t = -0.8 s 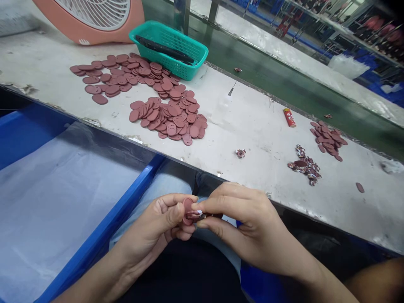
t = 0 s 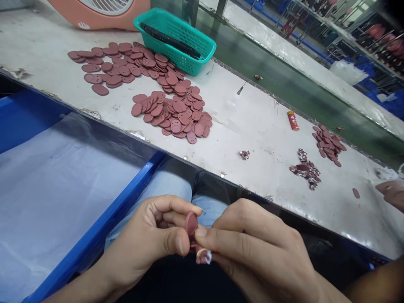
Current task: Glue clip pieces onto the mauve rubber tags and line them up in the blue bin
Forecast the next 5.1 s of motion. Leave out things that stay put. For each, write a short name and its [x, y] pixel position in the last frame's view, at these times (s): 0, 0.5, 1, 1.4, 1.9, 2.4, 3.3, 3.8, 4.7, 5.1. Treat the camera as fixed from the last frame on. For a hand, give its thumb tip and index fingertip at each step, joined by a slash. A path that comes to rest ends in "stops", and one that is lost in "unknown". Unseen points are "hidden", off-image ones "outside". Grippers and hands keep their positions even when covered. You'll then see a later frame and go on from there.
mauve oval rubber tag: [191, 227] [189, 209] [190, 206] [190, 205] [185, 202] [177, 178] [117, 141] hidden hidden hidden
brown and white clip piece: [202, 254] [197, 216] [198, 212] [197, 211] [191, 205] [174, 187] [105, 141] hidden hidden hidden
translucent glue bottle with needle tip: [231, 106] [231, 106] [231, 106] [231, 106] [231, 106] [231, 106] [231, 106] [231, 106] [231, 106] [230, 124]
left hand: [192, 243]/[199, 217] [188, 204]/[198, 205] [195, 205]/[198, 201] [195, 205]/[198, 199] [188, 199]/[192, 195] [171, 193]/[167, 193] [114, 138]/[114, 139] unknown
right hand: [208, 248]/[195, 239] [200, 237]/[197, 202] [203, 218]/[197, 210] [200, 217]/[197, 214] [195, 211]/[190, 207] [182, 193]/[175, 186] [168, 187]/[158, 185] [182, 181]/[175, 180] [217, 119]/[230, 110] [220, 117]/[217, 126]

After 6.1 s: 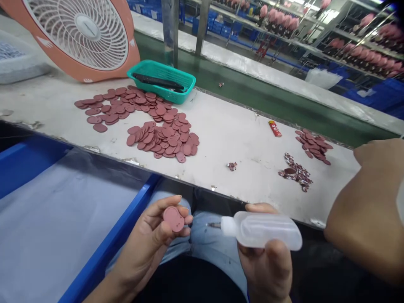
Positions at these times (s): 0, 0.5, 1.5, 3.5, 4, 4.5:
translucent glue bottle with needle tip: [264, 231] [249, 254] [244, 245] [219, 123] stops
mauve oval rubber tag: [174, 219] [174, 227] [173, 222] hidden hidden [166, 205]
brown and white clip piece: [222, 84] [222, 84] [222, 84] [273, 96] [283, 73] [219, 180]
left hand: [172, 219]/[175, 202] [171, 231]/[175, 211] [171, 225]/[175, 207] unknown
right hand: [271, 244]/[245, 211] [255, 275]/[232, 228] [242, 262]/[233, 219] [268, 99]/[271, 97] [269, 82]/[272, 81] [208, 191]/[206, 176]

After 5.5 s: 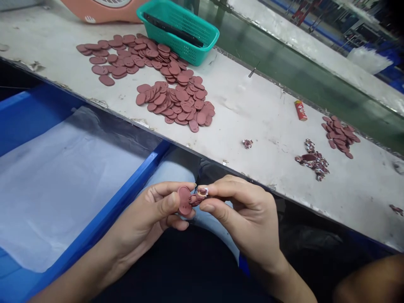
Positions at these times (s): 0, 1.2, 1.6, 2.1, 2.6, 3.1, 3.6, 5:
mauve oval rubber tag: [184, 200] [186, 192] [185, 195] [179, 196] [177, 196] [179, 198] [178, 194] [139, 150]
brown and white clip piece: [199, 194] [189, 184] [182, 190] [169, 191] [167, 192] [168, 196] [169, 198] [98, 149]
left hand: [187, 192]/[196, 192] [186, 183]/[197, 190] [186, 189]/[194, 187] [183, 193]/[189, 187] [176, 188]/[190, 192] [179, 193]/[187, 194] [181, 192]/[189, 188] [128, 153]/[134, 158]
right hand: [197, 203]/[198, 196] [193, 196]/[193, 195] [192, 206]/[186, 199] [188, 212]/[175, 195] [179, 220]/[179, 184] [185, 207]/[181, 199] [185, 205]/[185, 201] [138, 170]/[131, 162]

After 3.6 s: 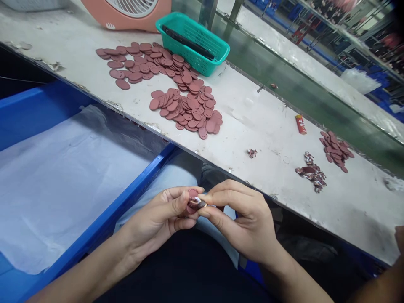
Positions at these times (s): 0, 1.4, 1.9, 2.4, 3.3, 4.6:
translucent glue bottle with needle tip: [250, 104] [250, 104] [250, 104] [250, 104] [258, 130] [268, 201]
mauve oval rubber tag: [192, 199] [151, 153] hidden hidden hidden hidden
brown and white clip piece: [198, 204] [141, 156] hidden hidden hidden hidden
mauve oval rubber tag: [203, 133] [203, 133] [203, 133] [203, 133] [203, 135] [175, 188]
left hand: [196, 197]/[201, 193] [141, 156]/[145, 160] unknown
right hand: [201, 210]/[199, 207] [149, 173]/[145, 165] [199, 178]/[187, 166] [229, 151]/[232, 137] [238, 134]/[242, 128] [280, 216]/[258, 182]

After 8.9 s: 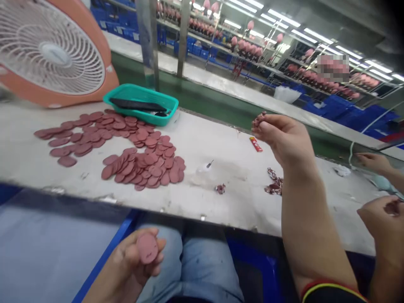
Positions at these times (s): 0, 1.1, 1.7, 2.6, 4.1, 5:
mauve oval rubber tag: [147, 248] [153, 297] [151, 300] outside [141, 258] [106, 210]
brown and white clip piece: [259, 120] hidden hidden hidden hidden [81, 221]
left hand: [140, 245]/[151, 232] [152, 279]/[166, 295] [152, 286]/outside outside [113, 279]/[145, 261] [101, 211]/[99, 215]
right hand: [255, 127]/[252, 122] outside/[159, 298] outside outside [153, 272]/[146, 269] [131, 279]/[115, 280]

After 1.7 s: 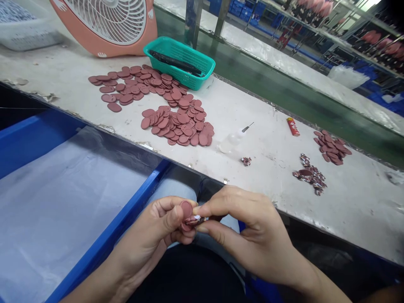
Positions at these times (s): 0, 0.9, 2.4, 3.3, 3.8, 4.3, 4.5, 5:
mauve oval rubber tag: [186, 214] [186, 220] [176, 186] [140, 156] hidden hidden hidden hidden
brown and white clip piece: hidden hidden [142, 194] [122, 156] hidden hidden hidden hidden
left hand: [189, 204]/[191, 221] [190, 217]/[195, 223] [158, 191]/[177, 193] [136, 155]/[134, 159] unknown
right hand: [200, 225]/[194, 220] [199, 236]/[190, 234] [186, 199]/[182, 193] [164, 203]/[155, 197] [190, 193]/[181, 188] [197, 189]/[188, 184] [216, 174]/[220, 160] [223, 150]/[234, 143]

